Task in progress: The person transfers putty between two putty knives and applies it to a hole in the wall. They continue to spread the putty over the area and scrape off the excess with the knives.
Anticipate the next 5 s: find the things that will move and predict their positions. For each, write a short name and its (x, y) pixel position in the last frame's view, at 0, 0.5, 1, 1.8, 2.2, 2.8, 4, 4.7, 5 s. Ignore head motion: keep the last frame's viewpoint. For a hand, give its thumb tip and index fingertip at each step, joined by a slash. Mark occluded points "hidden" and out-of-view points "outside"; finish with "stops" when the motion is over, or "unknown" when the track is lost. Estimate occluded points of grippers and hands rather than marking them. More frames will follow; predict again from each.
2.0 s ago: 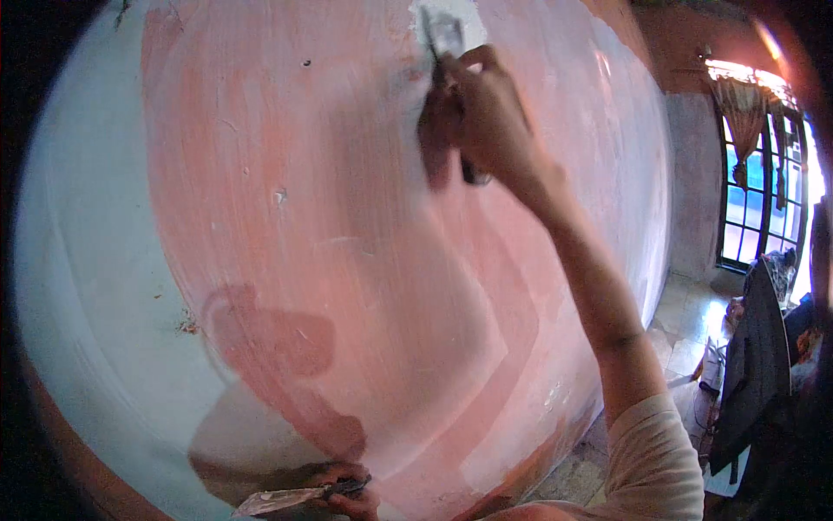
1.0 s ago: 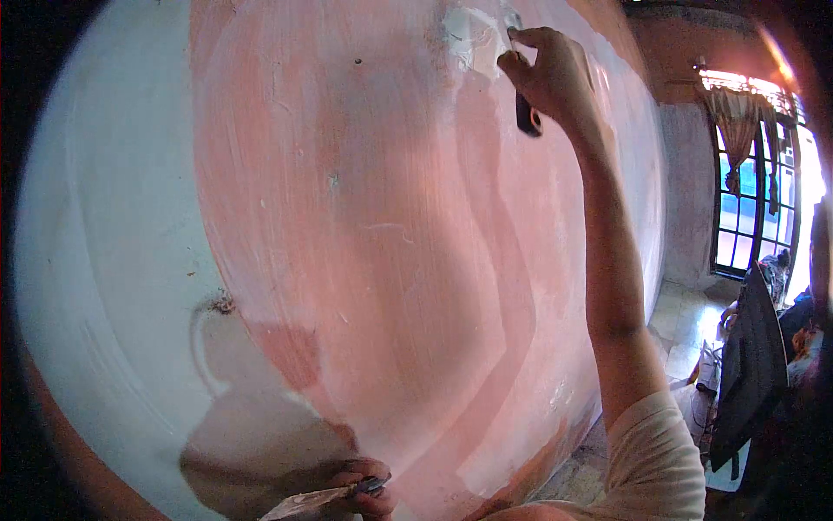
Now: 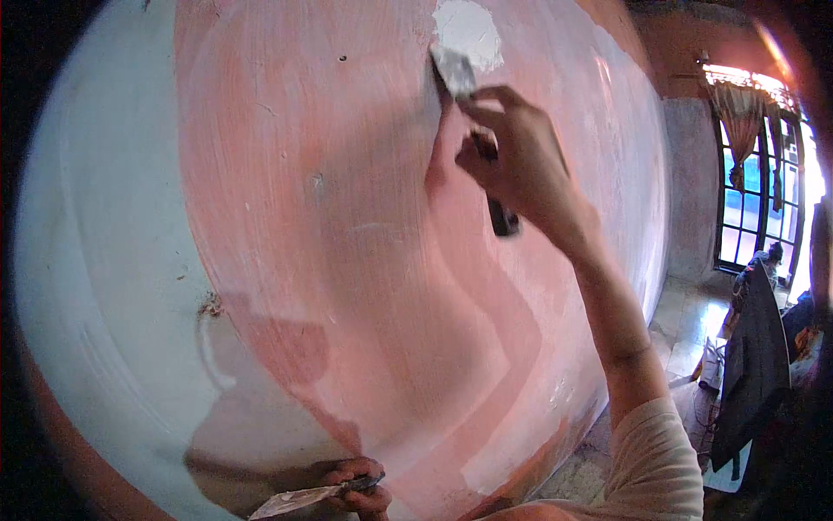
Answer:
wide putty knife with black handle: (476, 124) (479, 80) (517, 58) (491, 67) (512, 91) (541, 82) (529, 120) (562, 91) (504, 40)
right hand: (469, 140)/(463, 105) (464, 91)/(460, 57) (508, 59)/(506, 29) (475, 70)/(474, 41) (501, 102)/(497, 64) (543, 108)/(532, 71) (539, 146)/(528, 117) (574, 114)/(560, 87) (514, 60)/(501, 33)

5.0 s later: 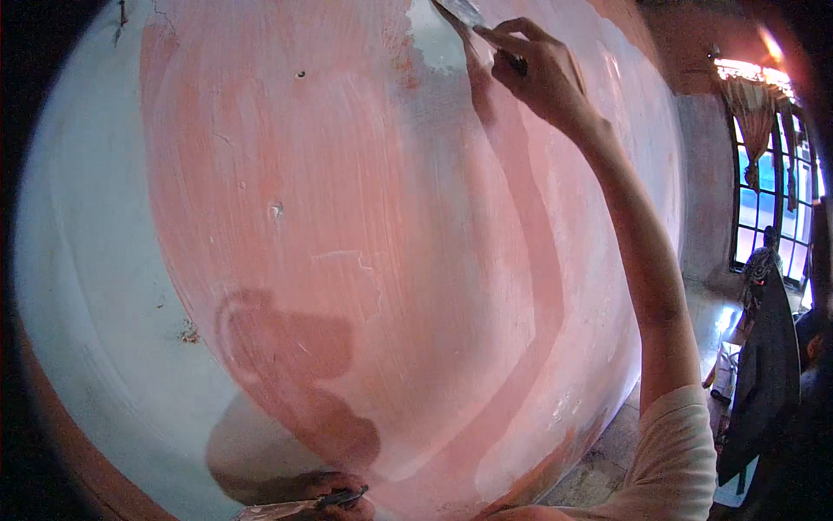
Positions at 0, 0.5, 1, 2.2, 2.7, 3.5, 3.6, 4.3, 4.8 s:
wide putty knife with black handle: (487, 35) (528, 63) (503, 146) (484, 75) (502, 41) (485, 58) (479, 100) (469, 112) (502, 63)
left hand: (331, 498)/(340, 491) (334, 499)/(346, 492) (332, 496)/(346, 491) (333, 495)/(353, 495) (329, 502)/(353, 495) (326, 498)/(346, 488) (325, 495)/(343, 484) (315, 496)/(331, 483) (312, 494)/(324, 478)
right hand: (500, 57)/(482, 28) (540, 89)/(517, 54) (512, 174)/(495, 139) (473, 86)/(466, 53) (488, 38)/(484, 5) (476, 73)/(471, 43) (477, 134)/(467, 97) (469, 146)/(457, 100) (505, 85)/(490, 48)

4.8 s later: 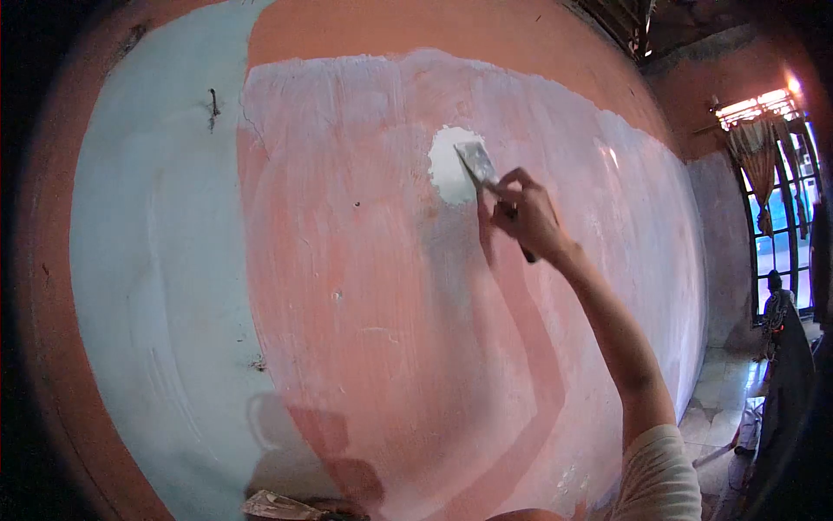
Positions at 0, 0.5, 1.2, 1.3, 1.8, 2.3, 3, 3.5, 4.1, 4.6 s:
wide putty knife with black handle: (495, 193) (525, 197) (502, 153) (501, 151) (517, 156) (502, 145) (504, 147) (516, 142) (561, 286) (525, 332)
narrow putty knife with black-gray handle: (307, 512) (306, 505) (500, 418) (499, 420) (482, 427) (478, 434) (496, 430) (489, 433) (499, 398) (499, 387)
left hand: (322, 510)/(334, 502) (321, 516)/(327, 502) (506, 436)/(503, 413) (505, 434)/(500, 415) (491, 434)/(491, 428) (487, 439)/(496, 442) (503, 436)/(520, 440) (494, 445)/(506, 434) (511, 411)/(514, 411) (498, 398)/(516, 405)
right hand: (497, 209)/(486, 182) (542, 223)/(529, 195) (520, 169)/(504, 154) (516, 166)/(501, 153) (530, 171)/(519, 159) (506, 162)/(498, 150) (512, 162)/(502, 151) (521, 160)/(514, 145) (572, 295)/(568, 272) (550, 344)/(537, 328)

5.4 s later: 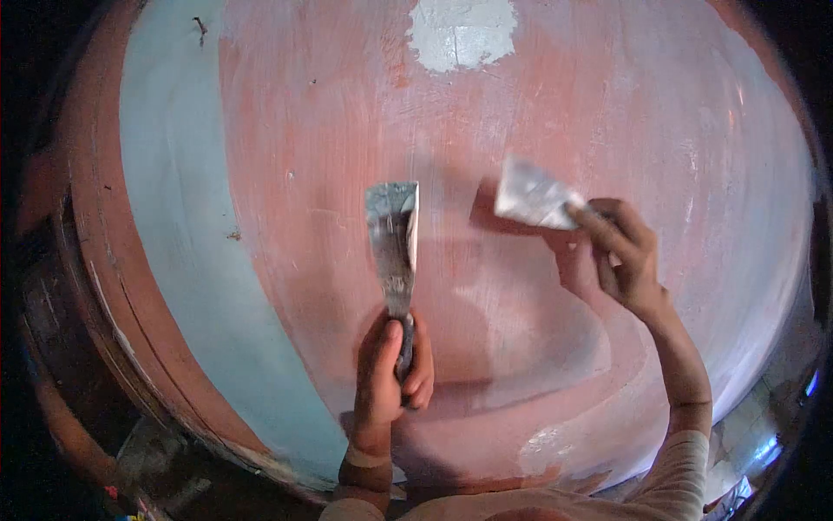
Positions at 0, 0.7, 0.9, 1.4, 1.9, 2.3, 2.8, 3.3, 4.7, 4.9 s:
wide putty knife with black handle: (568, 208) (595, 188) (587, 191) (614, 184) (560, 241) (608, 129) (498, 32) (469, 35) (463, 57) (470, 114)
narrow putty knife with black-gray handle: (398, 297) (493, 234) (498, 233) (504, 227) (479, 221) (277, 268) (237, 307) (241, 313) stops
left hand: (385, 318)/(420, 331) (488, 279)/(481, 248) (493, 277)/(487, 262) (501, 278)/(494, 251) (479, 263)/(469, 236) (282, 283)/(304, 259) (238, 318)/(256, 290) (252, 324)/(269, 300) (273, 329)/(254, 309) (269, 325)/(253, 308)
right hand: (590, 232)/(570, 208) (625, 251)/(611, 192) (613, 255)/(601, 194) (636, 244)/(628, 186) (597, 288)/(573, 242) (633, 161)/(609, 126) (512, 80)/(495, 28) (488, 75)/(466, 33) (488, 95)/(455, 59) (500, 159)/(465, 112)

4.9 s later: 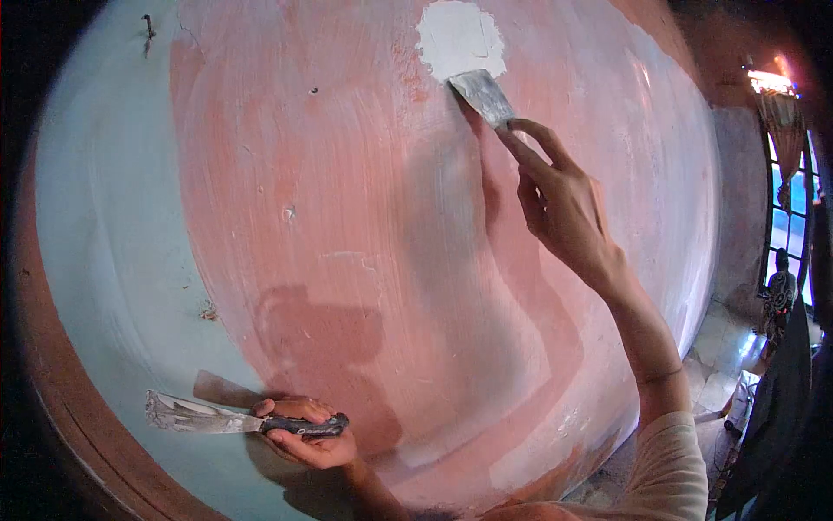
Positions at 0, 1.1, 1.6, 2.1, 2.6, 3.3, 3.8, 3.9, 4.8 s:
wide putty knife with black handle: (502, 124) (506, 143) (519, 99) (515, 130) (503, 39) (534, 65) (527, 53) (526, 50) (516, 34)
left hand: (289, 424)/(259, 408) (270, 435)/(264, 393) (267, 432)/(266, 390) (271, 432)/(267, 395) (278, 434)/(268, 393) (264, 431)/(263, 394) (258, 434)/(249, 392) stops
right hand: (530, 165)/(503, 122) (528, 192)/(504, 153) (526, 140)/(514, 100) (531, 175)/(513, 133) (509, 71)/(498, 35) (531, 91)/(546, 46) outside outside (538, 52)/(529, 29)

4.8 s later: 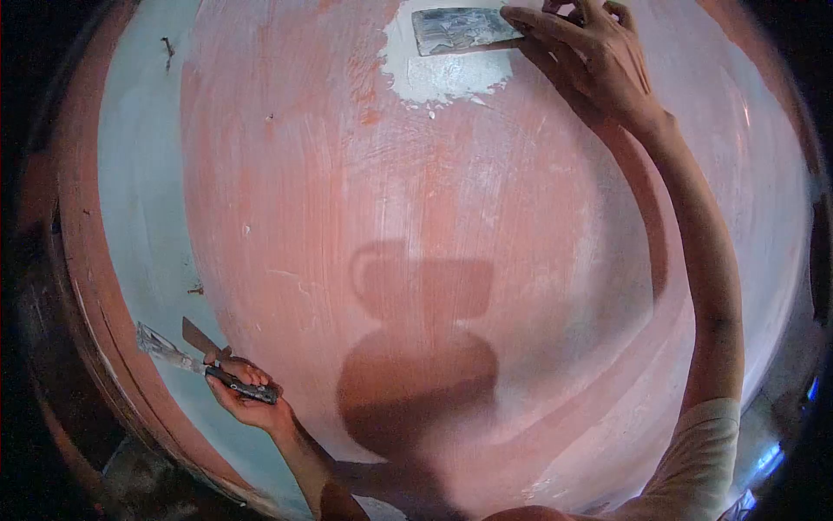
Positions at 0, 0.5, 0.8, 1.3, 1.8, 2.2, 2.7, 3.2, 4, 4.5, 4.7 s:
wide putty knife with black handle: (501, 23) (494, 9) (544, 14) (493, 1) (481, 9) (607, 22) (535, 1) (472, 19) (490, 74) (470, 63) (455, 94)
narrow putty knife with black-gray handle: (204, 369) (204, 368) (204, 369) (203, 369) (203, 369) (202, 369) (204, 369) (207, 370) (216, 383) stops
left hand: (206, 379)/(210, 350) (204, 380)/(211, 349) (204, 380)/(210, 349) (203, 382)/(211, 351) (205, 380)/(212, 348) (206, 381)/(208, 349) (208, 379)/(209, 348) (210, 379)/(211, 351) (221, 395)/(235, 376) stops
right hand: (539, 46)/(520, 14) (528, 31)/(510, 0) (571, 36)/(559, 6) (528, 18)/outside (525, 29)/outside (631, 46)/(612, 13) (565, 27)/outside (506, 52)/(476, 8) (511, 116)/(488, 72) (485, 94)/(462, 55) (467, 131)/(449, 96)

